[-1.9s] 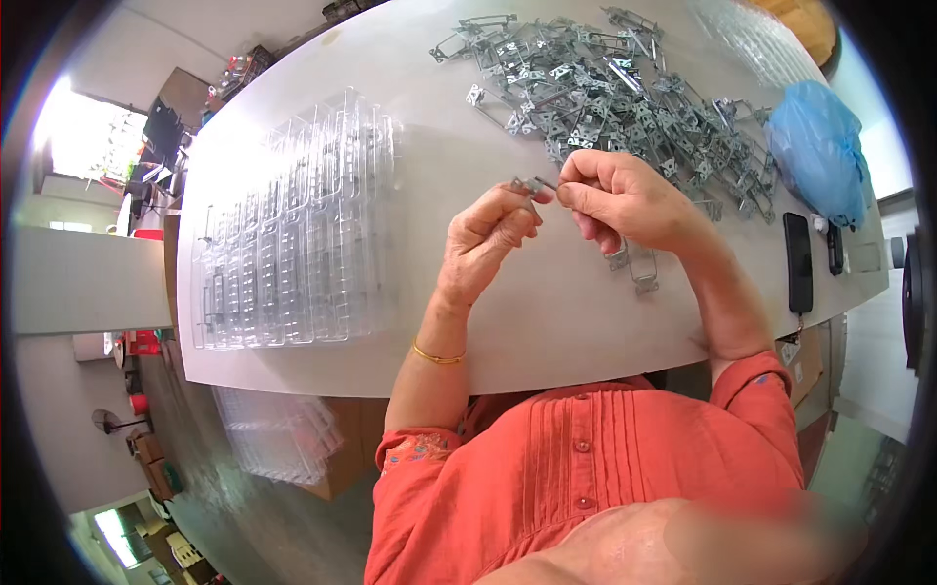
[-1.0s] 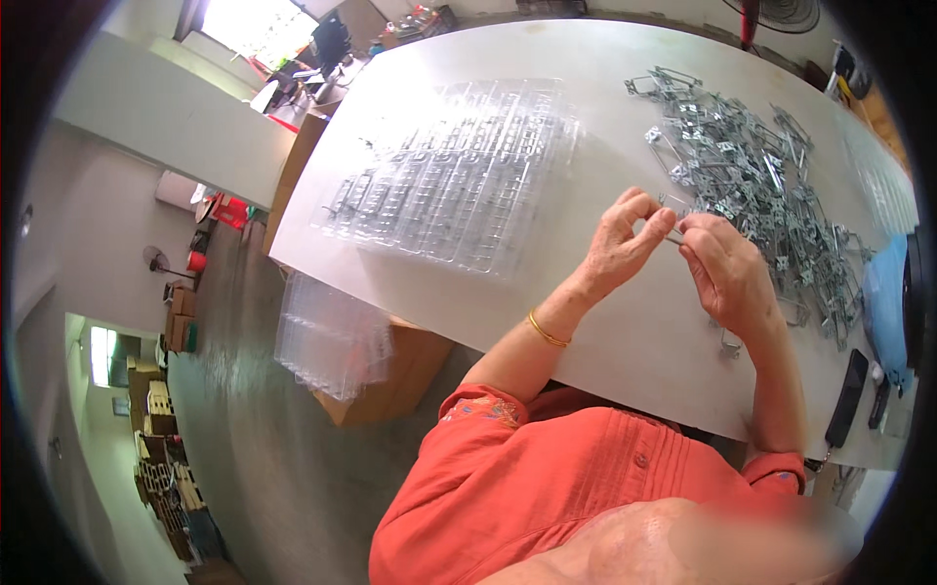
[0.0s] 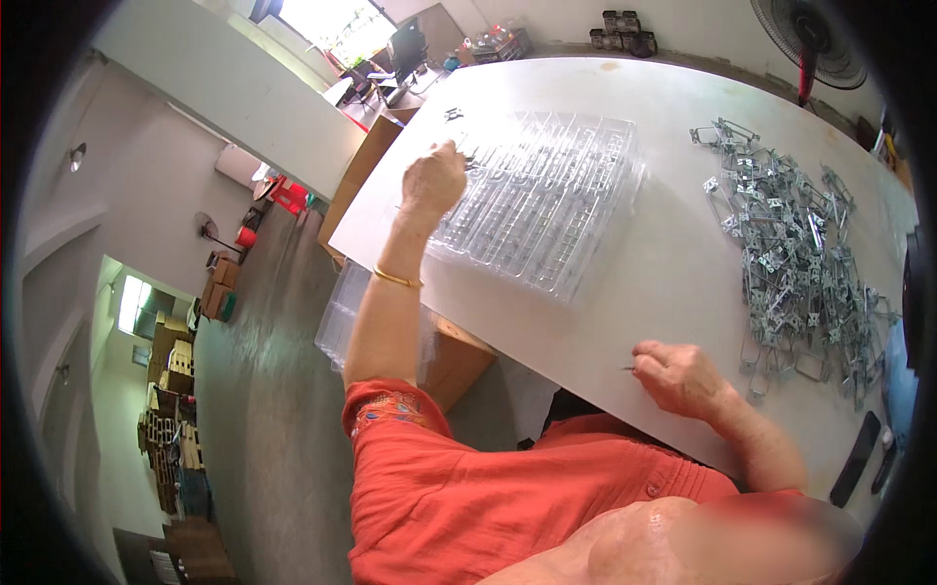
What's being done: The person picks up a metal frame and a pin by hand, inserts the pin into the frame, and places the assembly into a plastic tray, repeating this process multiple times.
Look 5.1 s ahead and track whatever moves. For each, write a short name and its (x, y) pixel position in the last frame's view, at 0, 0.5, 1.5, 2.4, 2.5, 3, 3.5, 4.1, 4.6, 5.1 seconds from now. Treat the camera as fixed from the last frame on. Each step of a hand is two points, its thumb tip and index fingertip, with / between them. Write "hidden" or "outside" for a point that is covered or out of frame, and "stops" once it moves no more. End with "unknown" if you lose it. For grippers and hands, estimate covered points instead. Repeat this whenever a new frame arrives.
thin dark metal pin: (630, 369) (628, 369) (630, 368) (623, 349) (631, 347) (624, 371) (616, 378) (612, 378) (660, 344) (729, 262)
metal frame with end plates: hidden hidden hidden hidden hidden hidden hidden (759, 199) (705, 252) (700, 266)
left hand: (458, 155)/(451, 157) (445, 151)/(447, 148) (450, 150)/(447, 147) (668, 491)/(704, 481) (666, 506)/(711, 498) (712, 279)/(724, 254) (750, 227)/(754, 204) (748, 210)/(752, 205) (699, 231)/(698, 254) (692, 254)/(689, 277)
right hand: (644, 369)/(649, 367) (642, 375)/(643, 369) (642, 373)/(643, 370) (636, 359)/(640, 353) (642, 359)/(648, 353) (634, 381)/(643, 376) (627, 390)/(634, 383) (623, 390)/(630, 384) (661, 362)/(664, 359) (734, 275)/(735, 275)

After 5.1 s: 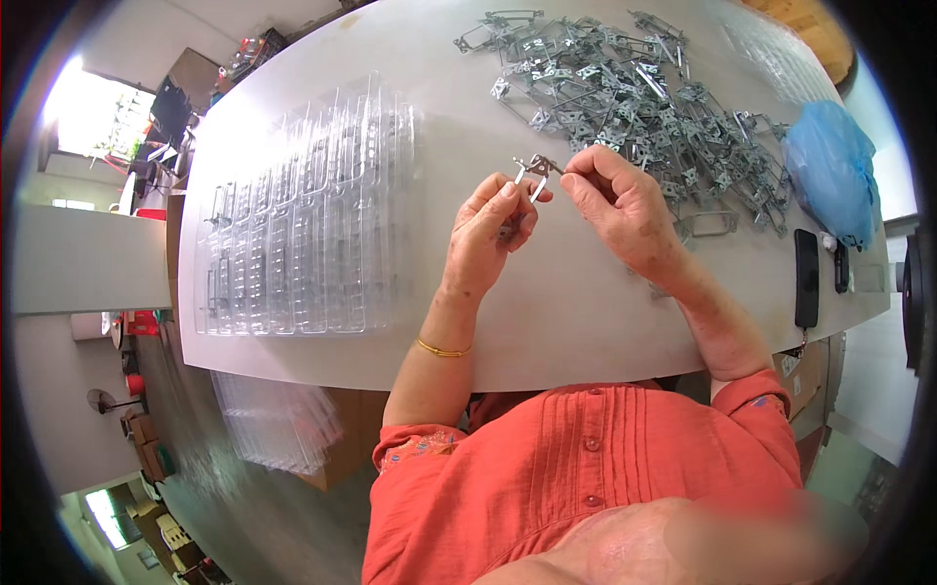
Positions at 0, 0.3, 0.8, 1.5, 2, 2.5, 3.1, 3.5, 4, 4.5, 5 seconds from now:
thin dark metal pin: (558, 170) (555, 176) (565, 180) (577, 188) (578, 193) (577, 195) (573, 201) (570, 205) (580, 198) (586, 184) (573, 197)
metal frame with end plates: (524, 190) (526, 191) (552, 207) (536, 205) (541, 202) (541, 205) (574, 253) (547, 205) (544, 203) (548, 208) (535, 209)
left hand: (508, 182)/(516, 209) (515, 189)/(534, 194) (548, 220)/(549, 230) (517, 200)/(534, 214) (530, 202)/(547, 210) (535, 214)/(539, 227) (571, 260)/(573, 268) (535, 205)/(551, 217) (534, 207)/(548, 211) (525, 211)/(542, 178) (527, 211)/(526, 168)
right hand: (571, 180)/(573, 180) (569, 186)/(572, 188) (575, 199)/(567, 192) (588, 200)/(588, 200) (590, 206)/(593, 208) (588, 202)/(583, 203) (610, 178)/(609, 194) (586, 218)/(578, 221) (596, 210)/(597, 218) (600, 197)/(597, 200) (583, 206)/(579, 216)

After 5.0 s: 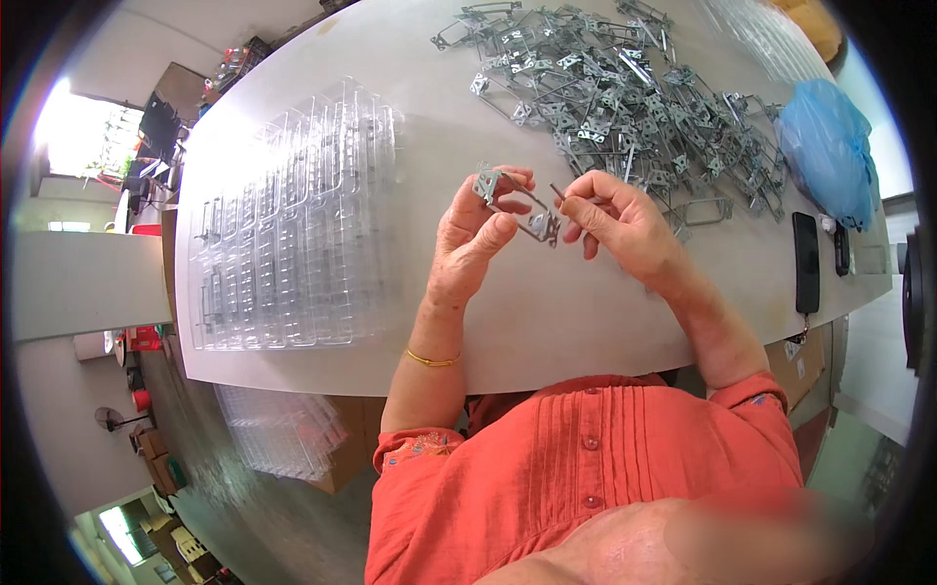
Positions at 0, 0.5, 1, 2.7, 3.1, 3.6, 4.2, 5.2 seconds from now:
thin dark metal pin: (558, 192) (556, 195) (553, 198) hidden (559, 201) (567, 188) (591, 159) (567, 185)
metal frame with end plates: (517, 206) (529, 218) (546, 223) (551, 249) (532, 209) (516, 204) (547, 197) (533, 200)
left hand: (509, 210)/(507, 165) (531, 218)/(543, 203) (551, 237)/(542, 217) (557, 256)/(561, 243) (521, 213)/(540, 207) (521, 217)/(528, 177) (529, 239)/(529, 168) (522, 205)/(539, 218)
right hand: (568, 200)/(565, 210) (571, 212)/(572, 213) (570, 214)/(562, 204) (583, 189)/(584, 203) (575, 210)/(573, 220) (579, 200)/(578, 213) (601, 170)/(591, 173) (583, 199)/(589, 200)

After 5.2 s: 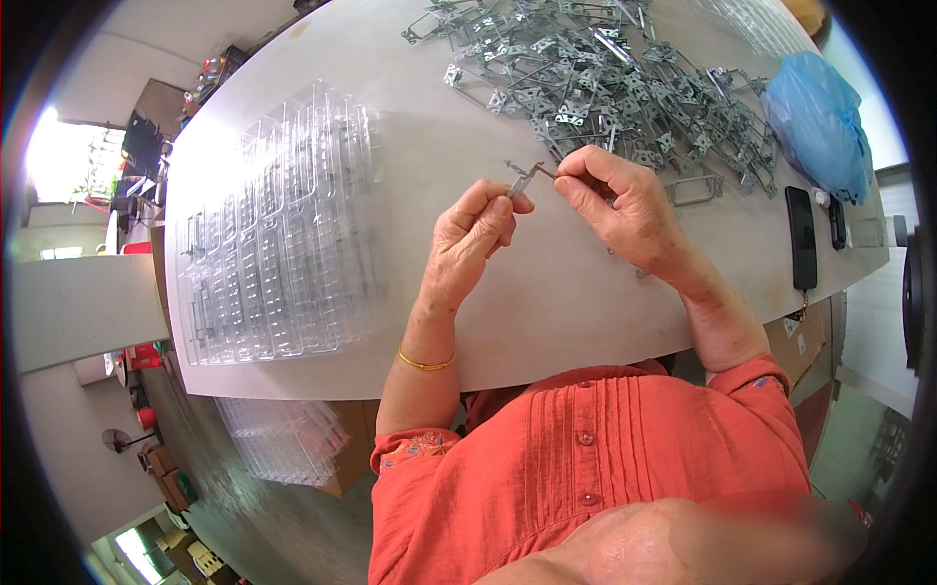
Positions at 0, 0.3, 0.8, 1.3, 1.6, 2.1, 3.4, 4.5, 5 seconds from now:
thin dark metal pin: (548, 173) (542, 177) (557, 167) (550, 169) (547, 171) (547, 173) hidden (541, 193) (543, 174)
metal frame with end plates: (514, 190) (523, 194) (550, 219) (508, 190) (510, 191) (526, 205) (532, 232) (524, 199) (525, 198)
left hand: (502, 197)/(521, 208) (516, 206)/(527, 213) (538, 231)/(543, 235) (485, 192)/(503, 211) (495, 196)/(512, 212) (518, 220)/(531, 226) (527, 238)/(545, 248) (515, 222)/(522, 232) (515, 212)/(522, 212)
right hand: (565, 186)/(571, 186) (562, 188)/(556, 170) (563, 180)/(561, 182) (564, 178)/(561, 185) (562, 179)/(559, 186) (568, 164)/(549, 175) (587, 143)/(580, 162) (556, 194)/(545, 164) (561, 188)/(540, 176)

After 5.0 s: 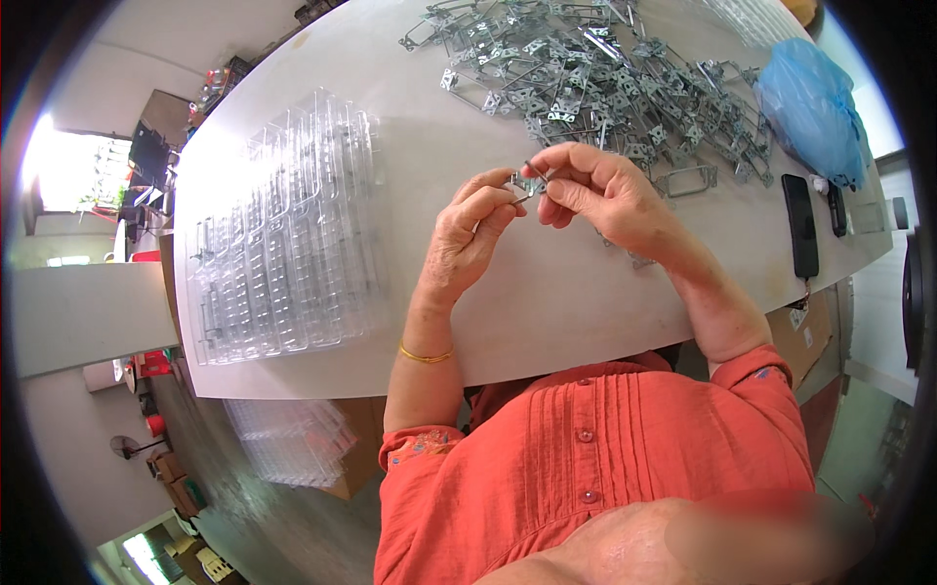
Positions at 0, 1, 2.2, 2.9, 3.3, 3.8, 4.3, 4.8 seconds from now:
thin dark metal pin: (536, 170) (530, 174) (546, 155) (549, 155) (546, 165) (550, 166) (552, 148) (544, 166)
metal frame with end plates: (520, 195) (493, 193) (504, 189) (504, 192) (502, 197) (528, 226) (491, 185) (498, 194)
left hand: (512, 209)/(518, 209) (485, 217)/(484, 209) (473, 207)/(479, 208) (468, 213)/(477, 214) (465, 219)/(474, 218) (498, 245)/(502, 246) (446, 208)/(459, 206) (457, 215)/(468, 218)
right hand: (554, 183)/(533, 172) (544, 188)/(535, 185) (560, 166)/(559, 168) (568, 167)/(569, 166) (558, 171)/(547, 162) (557, 177)/(550, 188) (562, 160)/(549, 168) (557, 177)/(540, 182)

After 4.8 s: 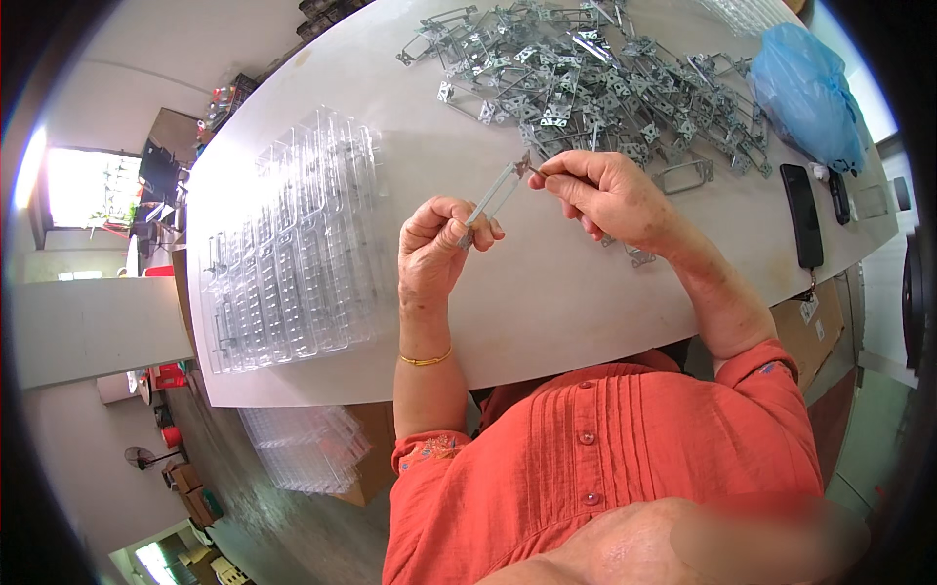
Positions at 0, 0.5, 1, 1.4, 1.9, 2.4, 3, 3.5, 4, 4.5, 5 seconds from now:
metal frame with end plates: (493, 200) (499, 208) (521, 247) (534, 243) (517, 222) (509, 211) (284, 247) (223, 319) (237, 320) (221, 347) (174, 447)
left hand: (455, 222)/(466, 225) (461, 228)/(471, 231) (483, 255)/(491, 264) (519, 254)/(520, 258) (520, 236)/(520, 234) (512, 228)/(506, 222) (318, 263)/(315, 264) (232, 326)/(230, 328) (244, 316)/(242, 316) (226, 300)/(216, 299) outside
right hand: (550, 181)/(535, 187) (549, 180)/(536, 180) (556, 184)/(555, 206) (570, 144)/(570, 158) (568, 143)/(568, 153) (539, 186)/(543, 193) (550, 173)/(546, 178) (531, 198)/(535, 204) (529, 201)/(534, 210) (525, 205)/(530, 213) (515, 220)/(519, 223)

